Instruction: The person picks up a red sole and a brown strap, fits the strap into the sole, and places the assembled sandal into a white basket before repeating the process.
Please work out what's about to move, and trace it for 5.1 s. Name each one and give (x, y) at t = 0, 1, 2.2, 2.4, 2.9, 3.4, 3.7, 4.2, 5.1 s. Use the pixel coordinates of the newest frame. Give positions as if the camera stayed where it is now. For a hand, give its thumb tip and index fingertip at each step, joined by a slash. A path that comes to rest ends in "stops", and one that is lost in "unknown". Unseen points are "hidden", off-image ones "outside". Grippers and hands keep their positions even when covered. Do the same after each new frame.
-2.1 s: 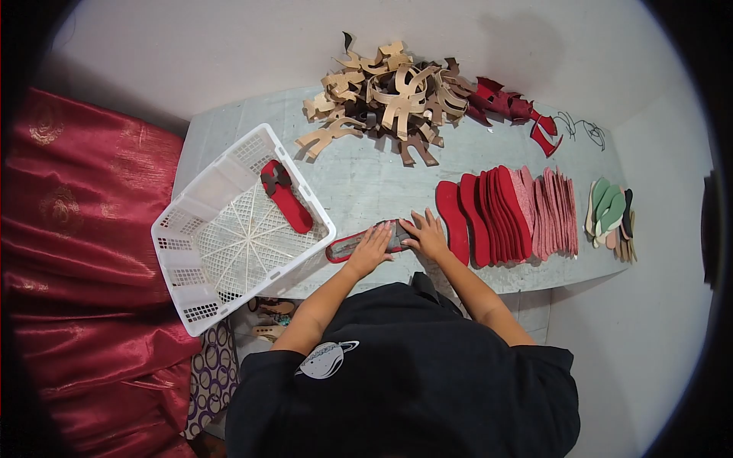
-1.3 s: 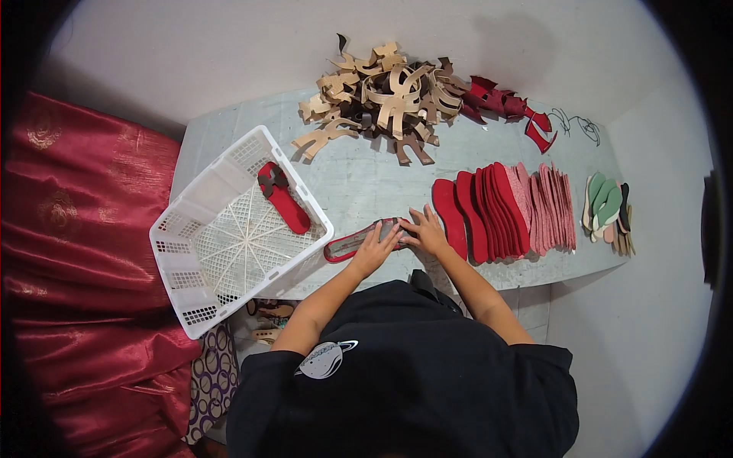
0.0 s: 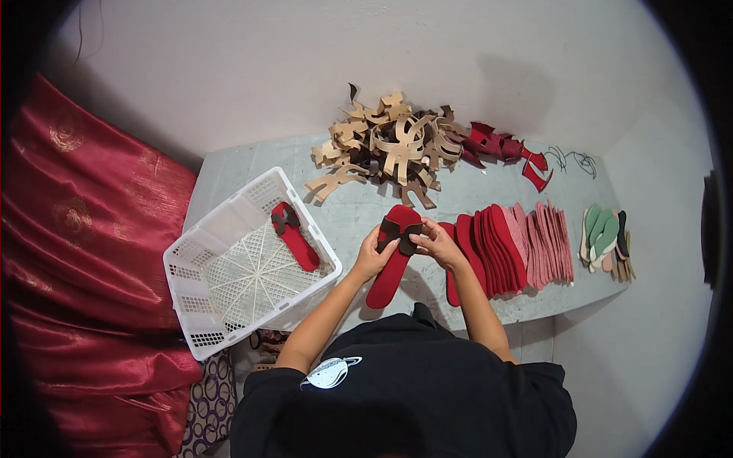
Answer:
red sandal with brown strap: (393, 255) (358, 256) (290, 236) stops
left hand: (398, 242)/(397, 224) (358, 244)/(354, 227) (280, 217)/(272, 216) (283, 216)/(275, 215) (283, 214)/(274, 213) (284, 219)/(266, 219) (264, 199)/(246, 197) (400, 222)/(386, 203) (422, 274)/(417, 257)
right hand: (411, 238)/(410, 224) (367, 236)/(364, 218) (310, 263)/(305, 239) (313, 266)/(308, 246) (314, 265)/(309, 248) (313, 263)/(305, 243) (330, 230)/(326, 208) unknown

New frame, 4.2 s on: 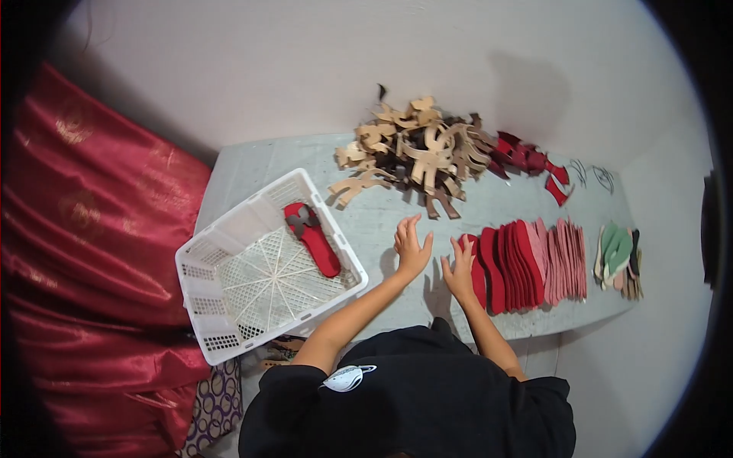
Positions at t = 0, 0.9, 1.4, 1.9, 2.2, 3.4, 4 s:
red sole: (475, 271) (472, 266) (463, 269) (424, 263) (412, 251) (387, 231) (394, 234)
dark brown H-shaped strap: (440, 202) (440, 202) (440, 202) (440, 202) (440, 202) (440, 202) (460, 223)
left hand: (428, 236)/(416, 215) (445, 287)/(441, 269) (439, 277)/(433, 266) (427, 260)/(430, 263) (414, 250)/(415, 245) (386, 226)/(390, 224) (390, 227)/(398, 228)

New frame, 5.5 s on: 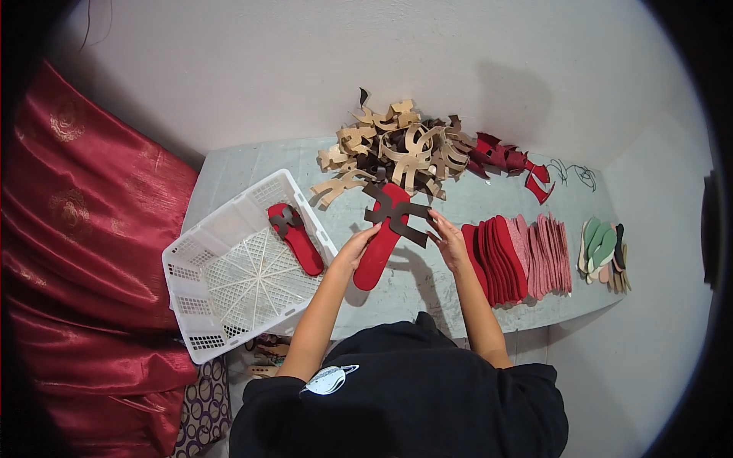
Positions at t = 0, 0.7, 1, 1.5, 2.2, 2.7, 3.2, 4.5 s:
red sole: (381, 237) (381, 239) (382, 240) (383, 242) (383, 242) (383, 243) (381, 246) (396, 280)
dark brown H-shaped strap: (396, 214) (391, 214) (392, 216) (390, 214) (389, 214) (389, 213) (389, 218) (403, 272)
left hand: (379, 226)/(388, 229) (378, 221)/(389, 227) (375, 220)/(387, 227) (373, 217)/(383, 232) (378, 221)/(387, 230) (382, 225)/(389, 233) (383, 225)/(388, 231) (407, 287)/(401, 278)
right hand: (440, 221)/(432, 211) (425, 230)/(433, 215) (400, 242)/(409, 217) (394, 229)/(403, 217) (395, 228)/(403, 219) (396, 227)/(403, 218) (402, 244)/(400, 224) (438, 294)/(438, 278)

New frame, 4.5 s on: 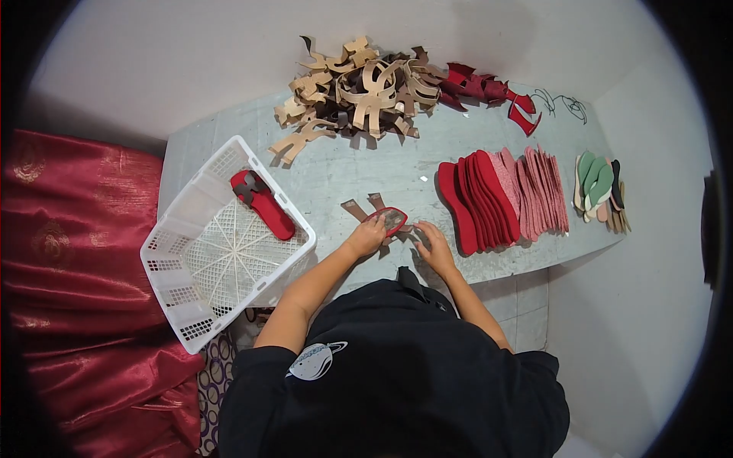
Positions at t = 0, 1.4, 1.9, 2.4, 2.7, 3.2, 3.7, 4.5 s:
left hand: (386, 238)/(378, 228) (382, 235)/(388, 218) (383, 235)/(388, 212) (381, 236)/(387, 217) (382, 235)/(387, 220) (384, 235)/(386, 219) (386, 237)/(387, 220) (378, 209)/(369, 191)
right hand: (419, 244)/(417, 226) (395, 221)/(393, 216) (394, 224)/(396, 199) (394, 221)/(416, 191) (395, 221)/(423, 198) (393, 228)/(426, 198) (392, 226)/(434, 196) unknown

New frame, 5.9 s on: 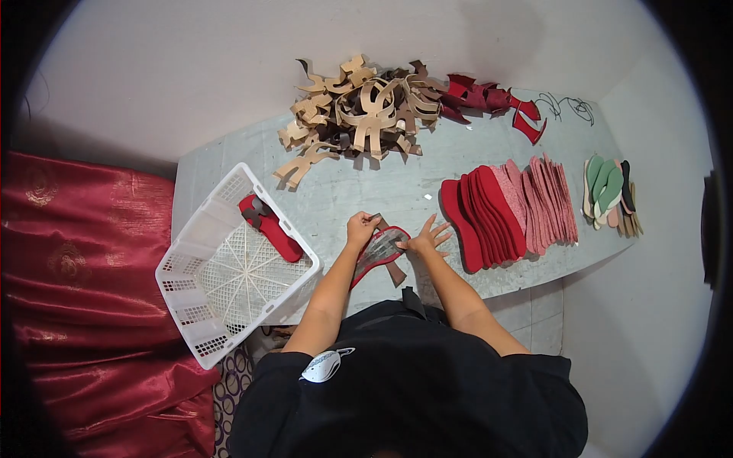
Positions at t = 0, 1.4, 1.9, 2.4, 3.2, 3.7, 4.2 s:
left hand: (379, 218)/(374, 219) (389, 243)/(390, 235) (390, 246)/(391, 238) (387, 255)/(391, 240) (392, 265)/(390, 242) (388, 274)/(391, 243) (389, 279)/(391, 244)

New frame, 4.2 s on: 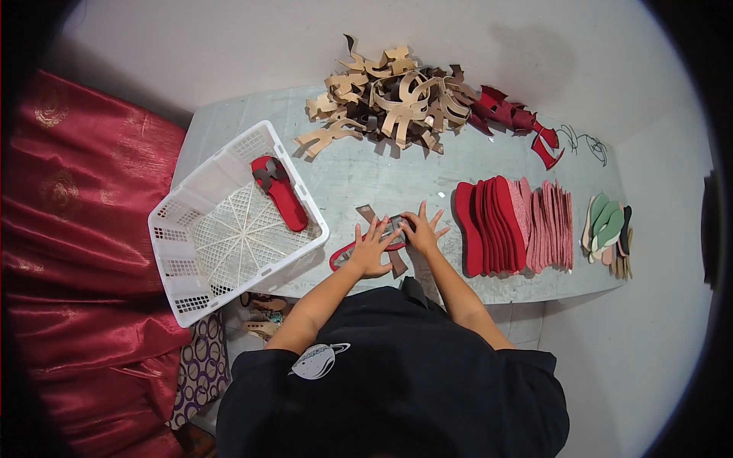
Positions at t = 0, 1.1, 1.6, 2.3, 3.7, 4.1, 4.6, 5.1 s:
red sole: (371, 243) (383, 230) (382, 229) (382, 230) (362, 269) stops
dark brown H-shaped strap: (385, 237) (401, 229) (398, 227) (398, 227) (378, 263) stops
left hand: (390, 267)/(400, 231) (391, 248)/(414, 236) (391, 250)/(412, 236) (400, 258)/(411, 236) (382, 277)/(373, 271) (383, 275)/(375, 269) (383, 275)/(375, 267) (384, 270)/(364, 245)
right hand: (400, 226)/(403, 217) (423, 235)/(426, 231) (413, 246)/(415, 227) (414, 247)/(416, 228) (397, 279)/(395, 261) unknown

